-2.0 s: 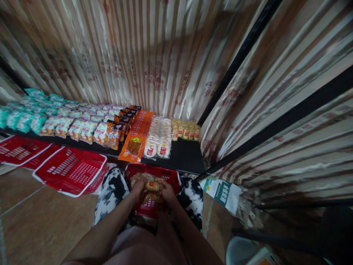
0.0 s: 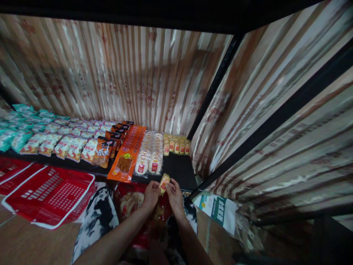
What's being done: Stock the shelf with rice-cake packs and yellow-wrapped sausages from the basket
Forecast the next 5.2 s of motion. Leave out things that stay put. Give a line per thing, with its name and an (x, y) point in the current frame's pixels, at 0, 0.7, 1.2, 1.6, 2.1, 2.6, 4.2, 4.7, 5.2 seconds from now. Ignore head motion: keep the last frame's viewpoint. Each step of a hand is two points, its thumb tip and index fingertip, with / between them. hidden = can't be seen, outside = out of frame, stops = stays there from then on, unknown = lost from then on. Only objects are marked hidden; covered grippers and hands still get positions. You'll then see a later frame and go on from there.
yellow snack pack with red label: (164, 183) (171, 176) (174, 168) (174, 163) (175, 156) (174, 152) stops
left hand: (161, 189)/(160, 187) (164, 181)/(168, 179) (172, 174)/(175, 172) (173, 167)/(176, 167) unknown
right hand: (166, 185)/(170, 179) (173, 177)/(173, 173) (176, 172)/(177, 167) (177, 168)/(177, 162) (176, 162)/(177, 156) (175, 157)/(177, 152) (174, 157)/(173, 155) (173, 165)/(171, 159) (169, 176)/(165, 171)

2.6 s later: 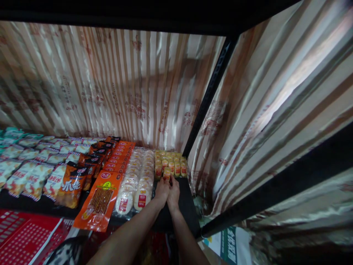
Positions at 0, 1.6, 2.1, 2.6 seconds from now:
right hand: (168, 182)/(170, 175) (166, 183)/(166, 178) (165, 194)/(163, 185) (159, 215)/(155, 206)

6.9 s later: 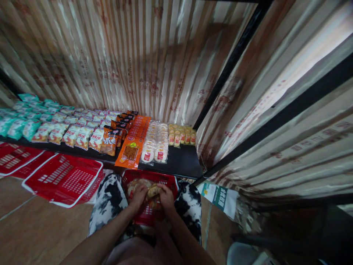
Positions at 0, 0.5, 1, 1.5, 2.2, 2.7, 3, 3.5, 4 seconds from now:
yellow snack pack with red label: (153, 191) (156, 188) (160, 183) (168, 179) (178, 172) (181, 164) (183, 159) (185, 154) (188, 148)
right hand: (160, 190)/(156, 185) (163, 190)/(158, 183) (165, 189)/(162, 180) (173, 182)/(170, 179) (184, 168)/(180, 169) (184, 160)/(184, 156) (185, 159)/(187, 156) (187, 157)/(186, 154) (189, 150)/(188, 148)

